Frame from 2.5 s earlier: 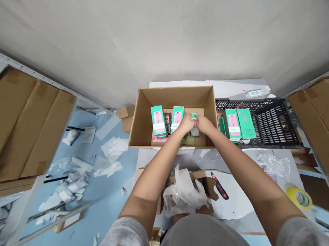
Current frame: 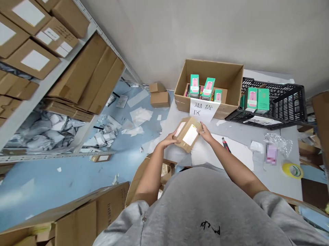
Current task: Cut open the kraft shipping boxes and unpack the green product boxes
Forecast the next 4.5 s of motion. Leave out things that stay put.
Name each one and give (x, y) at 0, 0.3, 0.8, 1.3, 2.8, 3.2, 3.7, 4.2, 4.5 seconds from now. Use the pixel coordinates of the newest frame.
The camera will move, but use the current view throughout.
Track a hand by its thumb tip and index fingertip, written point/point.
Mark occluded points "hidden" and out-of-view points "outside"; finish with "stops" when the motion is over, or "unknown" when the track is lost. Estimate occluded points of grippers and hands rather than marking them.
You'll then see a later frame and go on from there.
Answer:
taped kraft box with white label: (188, 134) (200, 137) (202, 139) (206, 139) stops
red and black utility knife: (226, 146) (226, 146) (224, 144) (231, 136) (216, 138) (227, 141) (209, 136) (209, 136) (222, 140)
left hand: (181, 142)/(178, 130) (193, 133)/(192, 127) (198, 138)/(190, 132) (197, 138)/(191, 133) (197, 137)/(194, 136) stops
right hand: (196, 129)/(199, 121) (213, 138)/(215, 136) (223, 148)/(225, 145) (229, 138)/(228, 134) (216, 141)/(213, 137) (230, 145)/(225, 141) (208, 138)/(205, 134) (211, 140)/(206, 136) (224, 142)/(219, 139)

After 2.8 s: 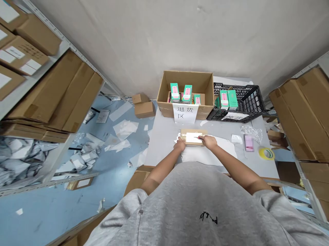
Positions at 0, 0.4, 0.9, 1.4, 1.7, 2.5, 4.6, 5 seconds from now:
taped kraft box with white label: (193, 137) (195, 137) (193, 137) (194, 137) (195, 137) (195, 137) (196, 144) (197, 143)
red and black utility knife: (201, 137) (211, 138) (194, 136) (195, 137) (206, 138) (212, 133) (213, 147) (213, 143)
left hand: (184, 139)/(182, 139) (184, 139)/(181, 139) (184, 139)/(181, 139) (184, 139)/(181, 139) (183, 139)/(181, 139) (182, 133)/(180, 133) (185, 143)/(182, 138) (181, 137)/(180, 140)
right hand: (202, 140)/(199, 137) (214, 141)/(209, 138) (194, 138)/(191, 135) (197, 140)/(192, 137) (208, 140)/(204, 138) (207, 131)/(207, 132) (207, 148)/(207, 143) (208, 137)/(208, 139)

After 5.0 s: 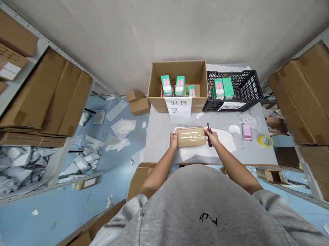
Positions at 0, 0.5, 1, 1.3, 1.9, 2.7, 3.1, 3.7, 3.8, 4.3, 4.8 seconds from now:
taped kraft box with white label: (191, 137) (190, 135) (190, 133) (189, 129) (190, 135) (188, 134) stops
red and black utility knife: (209, 135) (207, 141) (208, 133) (208, 133) (208, 140) (206, 140) (205, 137) (201, 139) stops
left hand: (177, 132)/(176, 135) (178, 138)/(177, 135) (180, 136)/(178, 134) (181, 139)/(176, 129) (179, 137)/(177, 136) (200, 133)/(198, 125) (201, 130)/(198, 125) (198, 131)/(197, 125) stops
right hand: (204, 130)/(205, 132) (201, 139)/(203, 137) (202, 132)/(205, 129) (204, 127)/(204, 128) (201, 136)/(204, 136) (201, 134)/(205, 136) (200, 133)/(204, 134) stops

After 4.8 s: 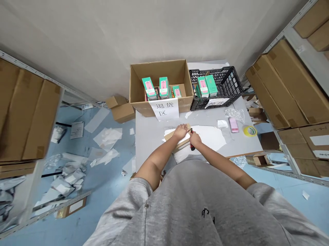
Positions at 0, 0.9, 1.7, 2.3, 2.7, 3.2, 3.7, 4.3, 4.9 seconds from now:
red and black utility knife: (192, 139) (193, 139) (194, 134) (198, 138) (196, 137) (196, 136) (189, 133) (190, 135) (196, 132)
right hand: (190, 131)/(190, 133) (191, 131)/(190, 136) (196, 135)/(195, 132) (199, 137)/(198, 133) (197, 137)/(197, 133) (197, 137)/(197, 133) (191, 133)/(191, 131) (190, 134)/(191, 132) (193, 129)/(195, 129)

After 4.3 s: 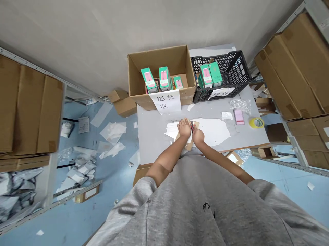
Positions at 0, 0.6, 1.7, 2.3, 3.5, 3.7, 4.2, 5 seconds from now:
taped kraft box with white label: (186, 134) (181, 133) (180, 133) (180, 134) (179, 129) (182, 128) (181, 131) (180, 132)
red and black utility knife: (192, 128) (199, 125) hidden (199, 130) (193, 122) (195, 123) (199, 121) (198, 124)
left hand: (189, 121)/(185, 118) (189, 123)/(188, 116) (193, 134)/(190, 127) (193, 130)/(190, 130) (183, 123)/(168, 118) (180, 122)/(171, 115) (182, 129)/(169, 124) (187, 129)/(182, 120)

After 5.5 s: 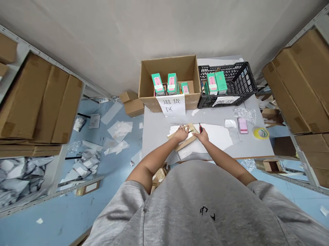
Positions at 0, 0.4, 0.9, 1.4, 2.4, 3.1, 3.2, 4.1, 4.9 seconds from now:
red and black utility knife: (200, 129) (201, 134) (196, 136) (195, 135) (198, 124) (204, 137) (204, 138) (204, 131) (204, 138)
left hand: (187, 135)/(188, 126) (190, 131)/(191, 123) (190, 130)/(191, 123) (191, 128)/(191, 123) (198, 140)/(193, 131) (199, 135)/(194, 133) (199, 136)/(194, 133) (181, 146)/(177, 135) (180, 128)/(178, 132)
right hand: (193, 133)/(199, 129) (199, 131)/(198, 132) (195, 131)/(194, 133) (194, 130)/(193, 131) (192, 130)/(197, 128) (203, 137)/(201, 132) (203, 138)/(201, 133) (204, 139)/(206, 130) (197, 147)/(201, 131)

